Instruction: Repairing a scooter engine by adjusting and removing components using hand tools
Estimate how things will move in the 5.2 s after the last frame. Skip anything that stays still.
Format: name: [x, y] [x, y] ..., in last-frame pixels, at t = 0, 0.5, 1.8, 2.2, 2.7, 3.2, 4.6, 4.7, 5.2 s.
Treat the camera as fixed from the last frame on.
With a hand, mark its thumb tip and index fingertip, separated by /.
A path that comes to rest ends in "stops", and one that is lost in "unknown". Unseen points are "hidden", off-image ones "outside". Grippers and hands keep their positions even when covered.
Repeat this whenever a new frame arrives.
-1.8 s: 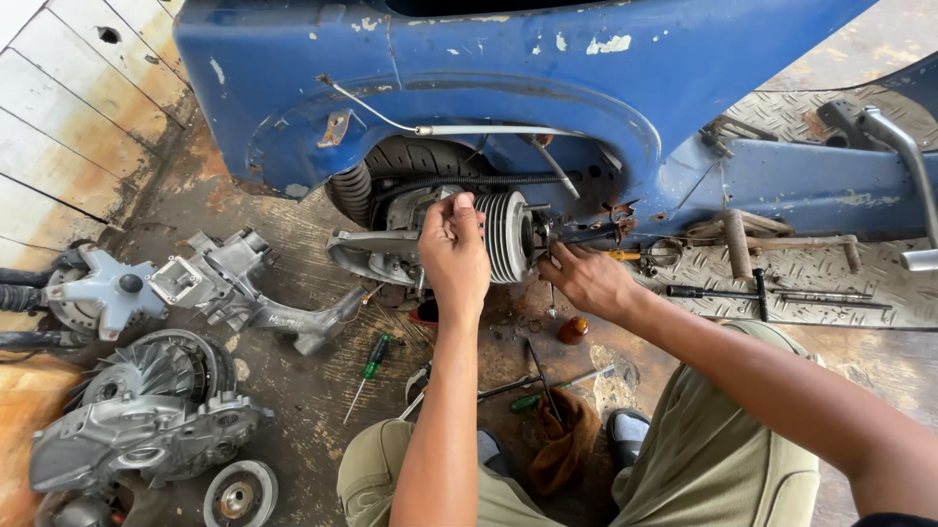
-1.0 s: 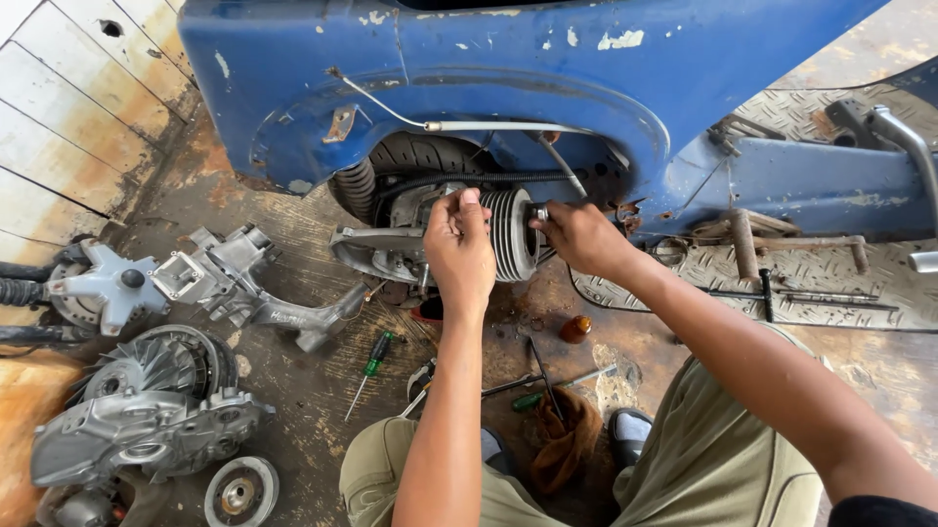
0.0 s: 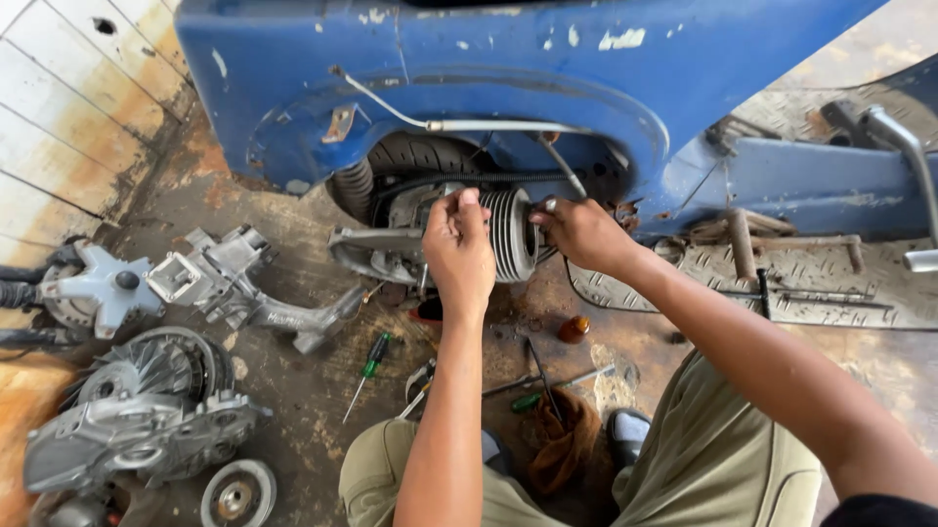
small silver combination wrench: [550, 208] [551, 279] [556, 274] [554, 284] [546, 278] [544, 264] [546, 241] stops
right hand: [540, 219]/[545, 223] [568, 267]/[548, 261] [571, 269]/[553, 260] [572, 273]/[546, 269] [554, 266]/[546, 258] [548, 254]/[539, 242] [561, 267]/[558, 264] [565, 266]/[556, 257] [546, 257]/[554, 259]

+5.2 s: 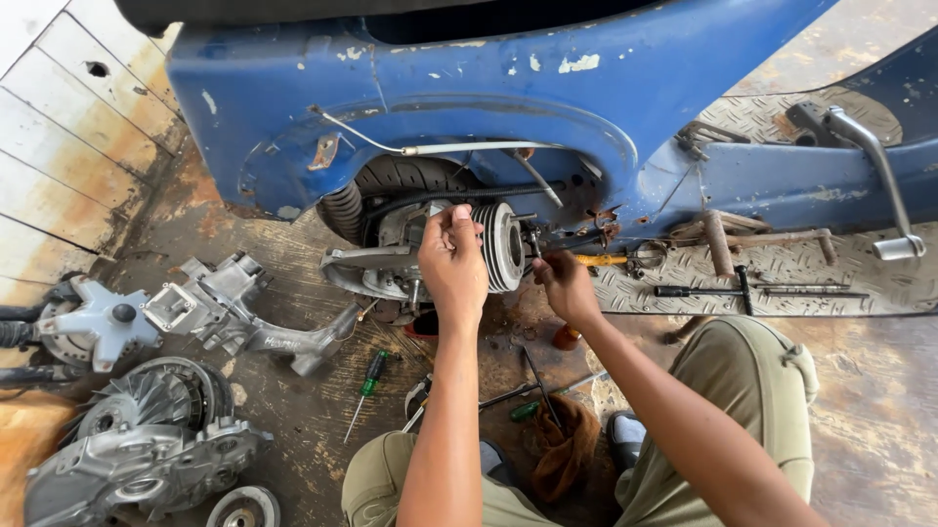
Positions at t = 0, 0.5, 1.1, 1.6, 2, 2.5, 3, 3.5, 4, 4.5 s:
small silver combination wrench: [535, 249] [520, 275] [539, 261] [536, 250] [534, 250] [536, 250] [531, 266] [533, 275] [536, 255] [535, 249]
left hand: [461, 211]/[468, 210] [464, 212]/[468, 212] [467, 216]/[471, 216] [468, 218]/[471, 218] [465, 217]/[469, 218] [466, 217]/[470, 217] [476, 224]/[476, 226] [482, 227]/[483, 227] stops
right hand: [535, 262]/[544, 263] [531, 245]/[526, 241] [543, 268]/[536, 270] [541, 261]/[531, 263] [539, 256]/[529, 253] [534, 259]/[532, 259] [537, 235]/[528, 247] [532, 286]/[534, 292] [537, 264]/[537, 264] [531, 266]/[534, 271]

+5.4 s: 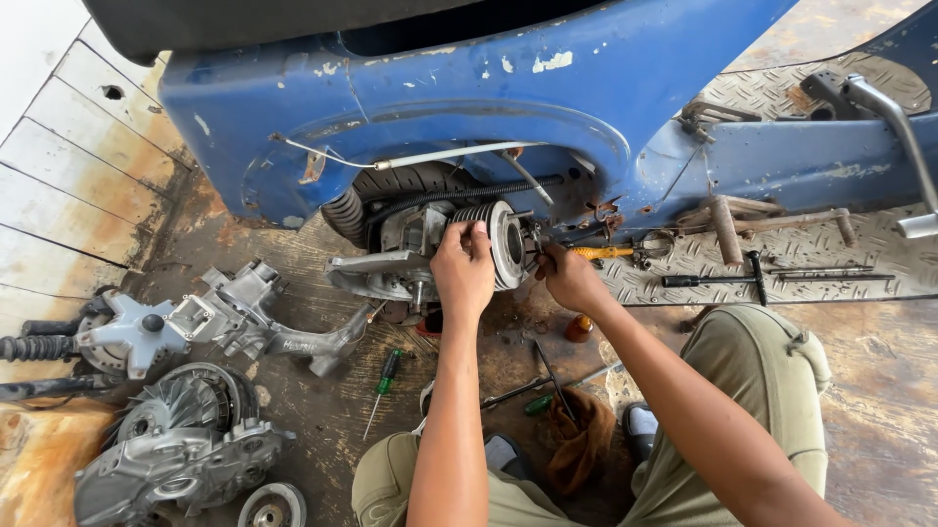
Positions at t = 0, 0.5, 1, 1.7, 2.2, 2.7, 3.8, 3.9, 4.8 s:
small silver combination wrench: [539, 249] [536, 245] [538, 242] [528, 283] [527, 294] [539, 254] [563, 249] [559, 240] [539, 223]
right hand: [538, 263]/[537, 260] [539, 255]/[538, 255] [539, 249]/[536, 246] [532, 253]/[527, 263] [517, 283]/[515, 296] [539, 267]/[544, 270] [542, 264]/[538, 270] [536, 252]/[544, 244] [525, 226]/[535, 242]

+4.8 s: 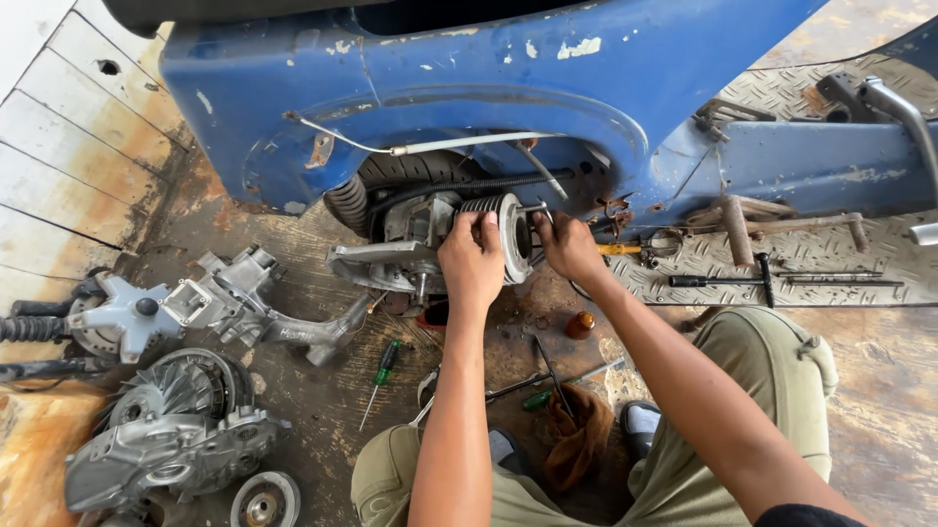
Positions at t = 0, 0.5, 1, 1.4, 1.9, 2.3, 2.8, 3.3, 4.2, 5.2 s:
small silver combination wrench: [547, 217] [565, 223] [553, 213] [550, 248] [544, 239] [549, 276] [562, 299] [547, 241] [545, 279] [547, 234]
left hand: [493, 218]/[489, 221] [495, 219]/[492, 222] [495, 218]/[491, 222] [497, 219]/[492, 221] [494, 220]/[492, 222] [495, 220]/[493, 222] [494, 218]/[492, 221] [495, 219]/[492, 220] [478, 213]/[489, 218] [434, 204]/[452, 205]
right hand: [533, 219]/[542, 235] [544, 232]/[548, 230] [539, 220]/[545, 235] [549, 260]/[549, 255] [548, 249]/[544, 246] [533, 249]/[528, 262] [549, 271]/[548, 278] [545, 248]/[548, 250] [540, 237]/[537, 245] [543, 242]/[547, 236]

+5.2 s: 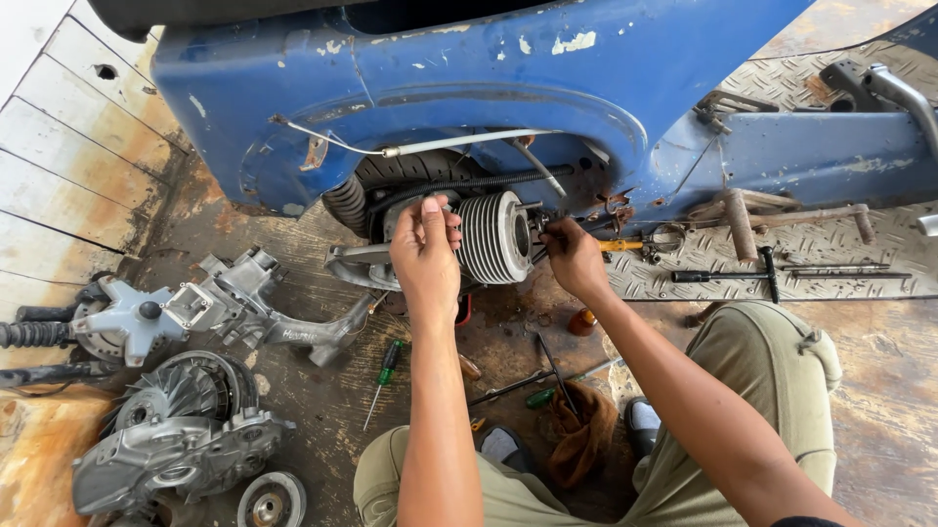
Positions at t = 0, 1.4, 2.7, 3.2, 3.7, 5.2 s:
small silver combination wrench: [545, 231] [547, 245] [537, 232] [535, 227] [557, 270] [545, 255]
left hand: [430, 202]/[448, 203] [446, 202]/[461, 205] [467, 215]/[475, 218] stops
right hand: [541, 239]/[545, 233] [546, 257]/[545, 263] [541, 241]/[537, 233] [537, 232]/[535, 227] [537, 239]/[539, 238] [538, 223]/[533, 231]

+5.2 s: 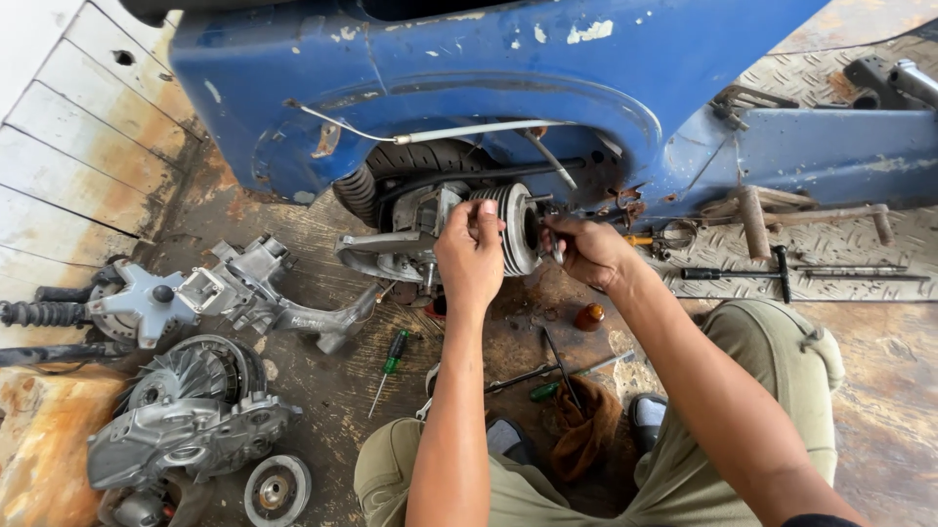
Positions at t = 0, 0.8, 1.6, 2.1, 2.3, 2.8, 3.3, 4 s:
small silver combination wrench: [558, 249] [554, 231] [561, 287] [552, 232] [552, 230] [562, 264] [575, 258] [580, 261]
right hand: [552, 217]/[547, 225] [550, 235]/[553, 226] [547, 253]/[542, 257] [554, 232]/[556, 224] [548, 235]/[551, 225] [551, 226]/[551, 229] [538, 213]/[541, 219] [541, 209]/[548, 227]

